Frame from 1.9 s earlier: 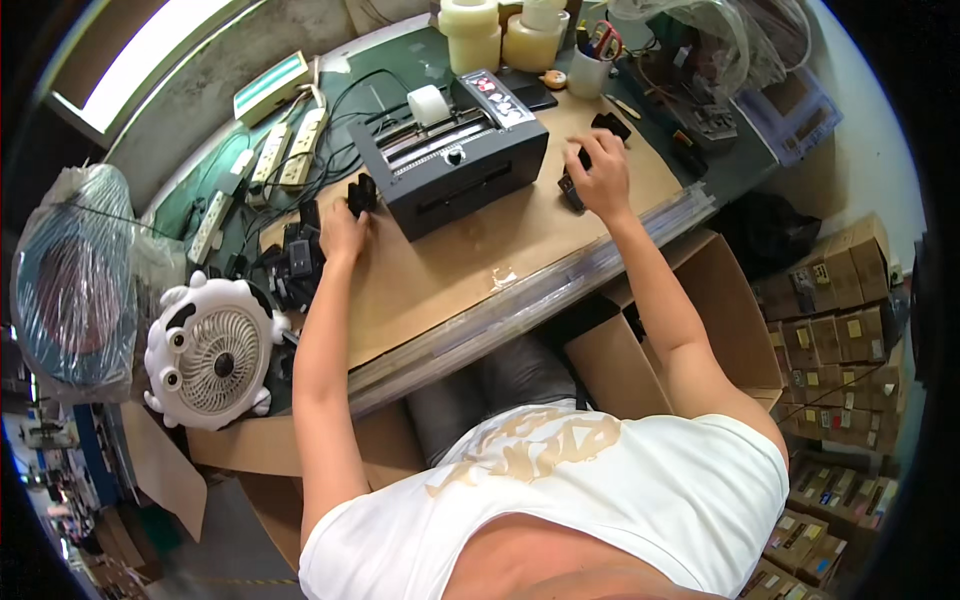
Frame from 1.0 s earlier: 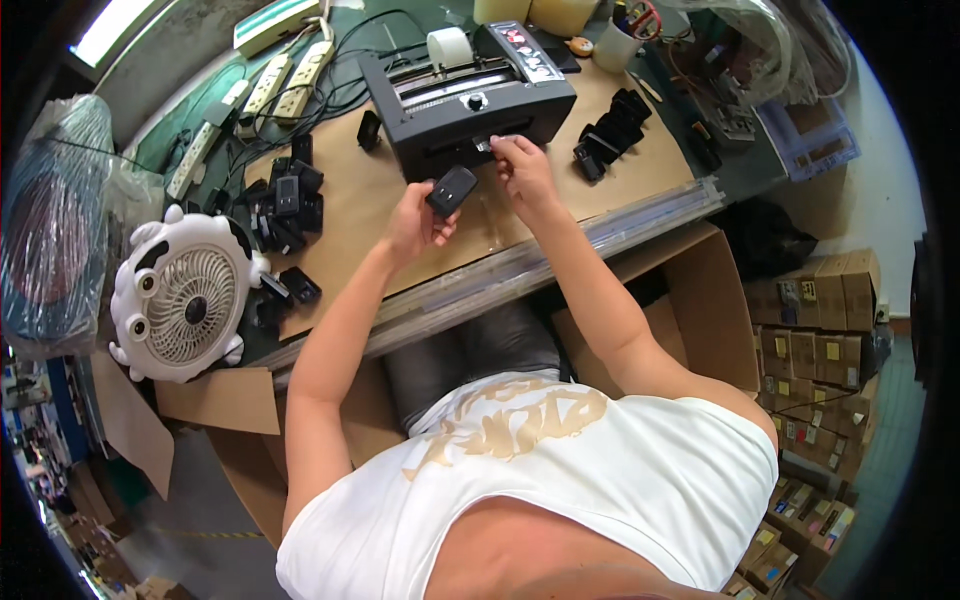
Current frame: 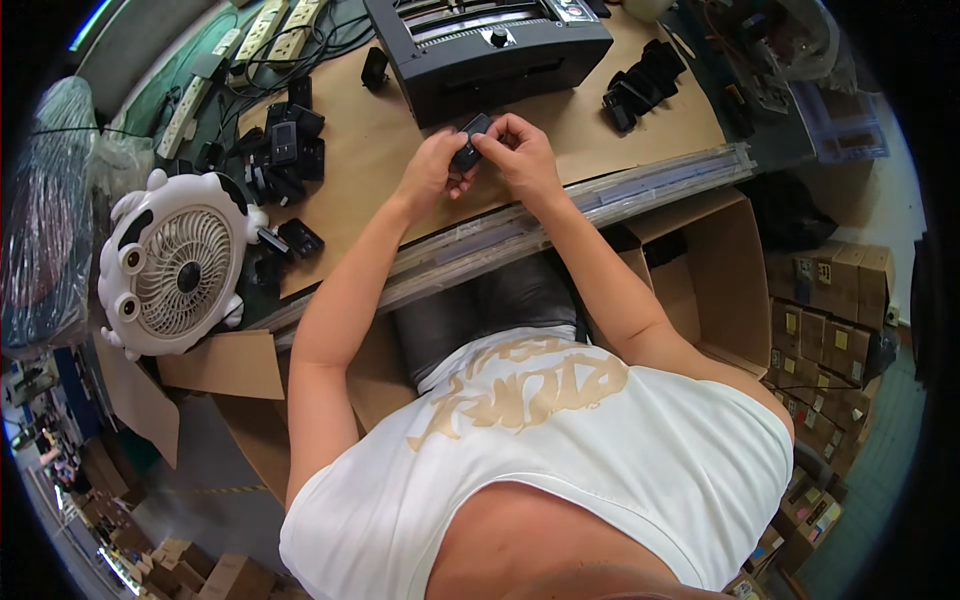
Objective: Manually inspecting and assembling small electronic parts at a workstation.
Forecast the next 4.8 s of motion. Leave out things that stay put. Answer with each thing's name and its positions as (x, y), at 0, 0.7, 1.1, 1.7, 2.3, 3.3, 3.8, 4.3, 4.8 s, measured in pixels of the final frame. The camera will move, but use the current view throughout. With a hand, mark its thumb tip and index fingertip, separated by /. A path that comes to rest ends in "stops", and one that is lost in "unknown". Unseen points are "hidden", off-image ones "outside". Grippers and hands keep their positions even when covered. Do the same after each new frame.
black plug-in charger: (470, 144) (463, 145) (593, 121) (613, 132) (613, 132) (613, 132) (613, 132) (613, 132) hidden
black plug-in charger: (374, 67) (374, 67) (374, 67) (356, 124) (467, 150) (468, 153) (468, 152) (507, 162) (609, 141)
black plug-in charger: (300, 237) (300, 237) (300, 237) (300, 237) (300, 237) (300, 237) (300, 237) (300, 237) (287, 212)
left hand: (457, 135)/(468, 154) (444, 134)/(462, 151) (384, 97)/(368, 92) (349, 132)/(361, 125) (451, 134)/(481, 139) (463, 146)/(483, 143) (456, 122)/(484, 138) (435, 169)/(441, 179) (285, 242)/(294, 218)
right hand: (478, 143)/(486, 148) (487, 153)/(480, 122) (599, 126)/(599, 111) (576, 31)/(583, 18) (505, 106)/(503, 114) (477, 144)/(483, 143) (480, 135)/(475, 122) (540, 166)/(528, 150) (607, 98)/(614, 83)

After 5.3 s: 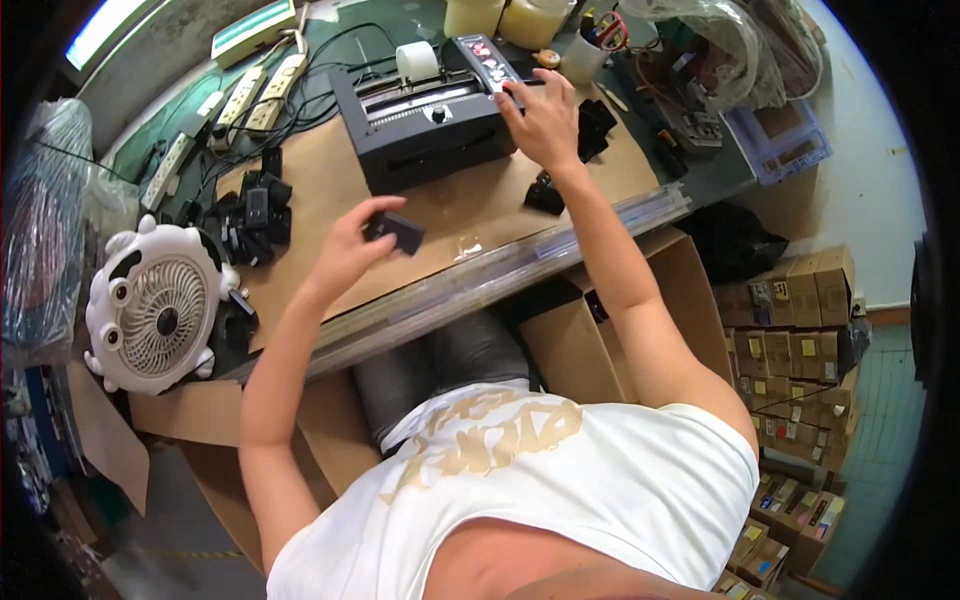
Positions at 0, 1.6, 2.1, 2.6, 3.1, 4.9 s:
black plug-in charger: (394, 232) (421, 223) (424, 235) (538, 206) (546, 212) (546, 212)
left hand: (390, 246)/(399, 212) (421, 220)/(434, 218) (418, 207)/(440, 228) (431, 219)/(441, 232) (431, 226)/(436, 236) unknown
right hand: (504, 98)/(518, 86) (430, 214)/(436, 210) (451, 232)/(436, 210) (547, 203)/(555, 196) (564, 172)/(575, 175) (561, 174)/(566, 162)

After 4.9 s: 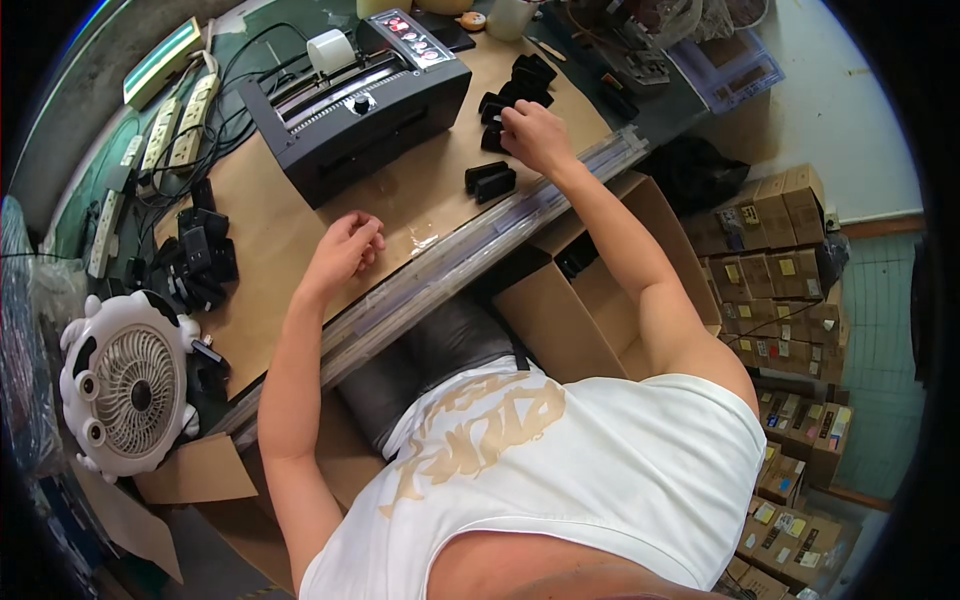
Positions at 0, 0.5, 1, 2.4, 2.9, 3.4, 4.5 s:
black plug-in charger: (495, 184) (487, 180) (490, 154) hidden hidden hidden hidden
row of black chargers: (516, 99) (519, 101) (517, 100) (505, 78) (506, 72) (509, 68) (516, 63)
right hand: (505, 137)/(509, 124) (490, 184)/(485, 160) (494, 150)/(497, 115) (519, 73)/(522, 72) (494, 93)/(497, 84) (476, 91)/(482, 81) (486, 89)/(502, 76)

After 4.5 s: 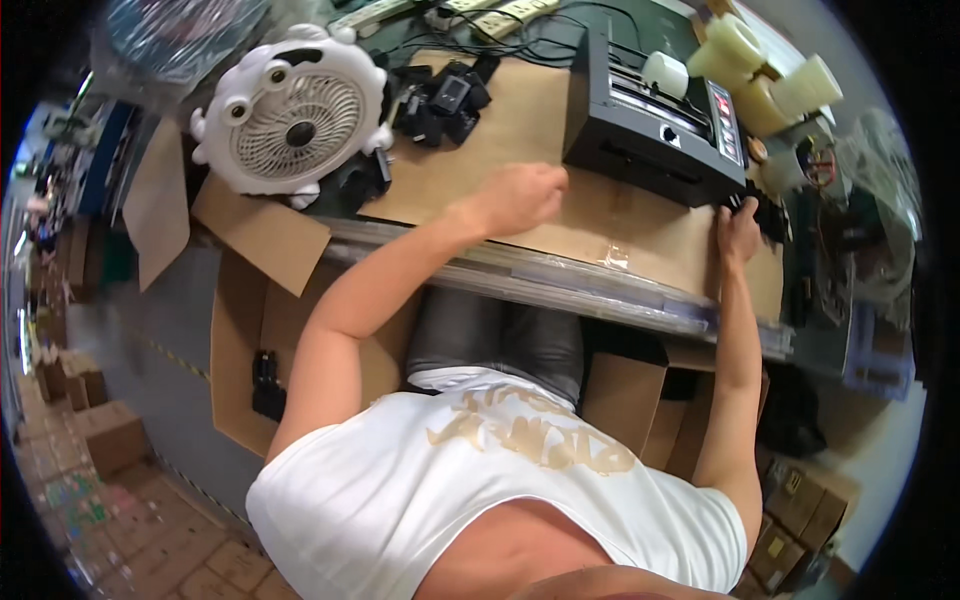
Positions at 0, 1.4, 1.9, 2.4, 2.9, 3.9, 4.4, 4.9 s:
black plug-in charger: hidden (565, 220) (591, 204) (590, 213) (589, 215) (768, 278) (771, 275) (775, 271)
black plug-in charger: (451, 93) (451, 93) (451, 93) (451, 93) (451, 93) (461, 84) (532, 168) (595, 201)
left hand: (545, 193)/(544, 185) (558, 228)/(574, 219) (599, 194)/(606, 198) (599, 188)/(609, 213) (597, 203)/(605, 214) (452, 96)/(452, 70) (523, 159)/(543, 137) (601, 200)/(601, 200)
right hand: (727, 207)/(744, 209) (688, 185)/(678, 189) (634, 196)/(632, 200) (610, 204)/(611, 213) (601, 210)/(606, 211) (769, 284)/(772, 284) (773, 236)/(782, 229) (727, 179)/(735, 169)

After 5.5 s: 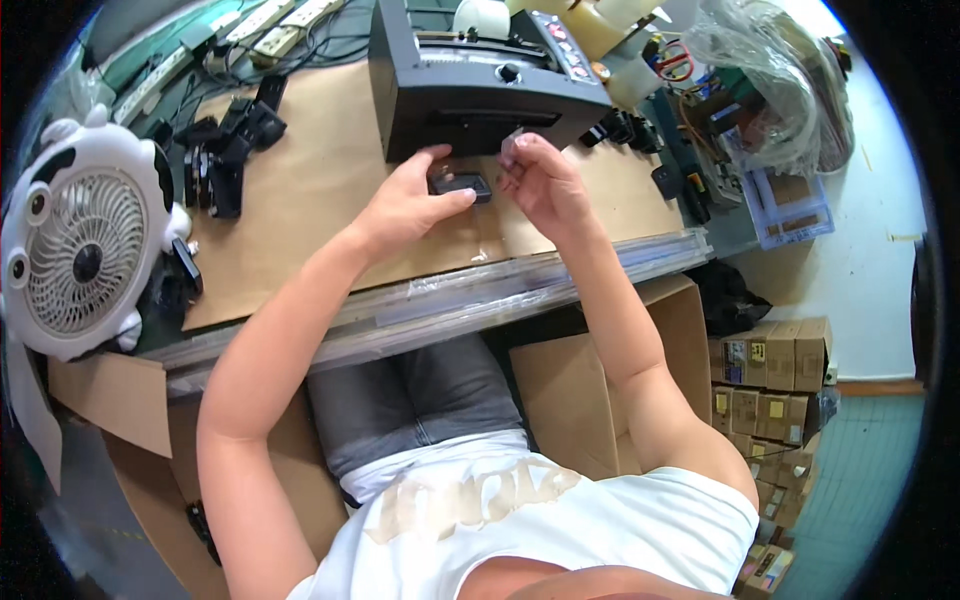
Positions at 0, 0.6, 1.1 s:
left hand: (462, 188)/(453, 165) (475, 207)/(470, 194) (449, 174)/(482, 195)
right hand: (520, 144)/(514, 145) (496, 163)/(492, 169) (475, 181)/(476, 187)

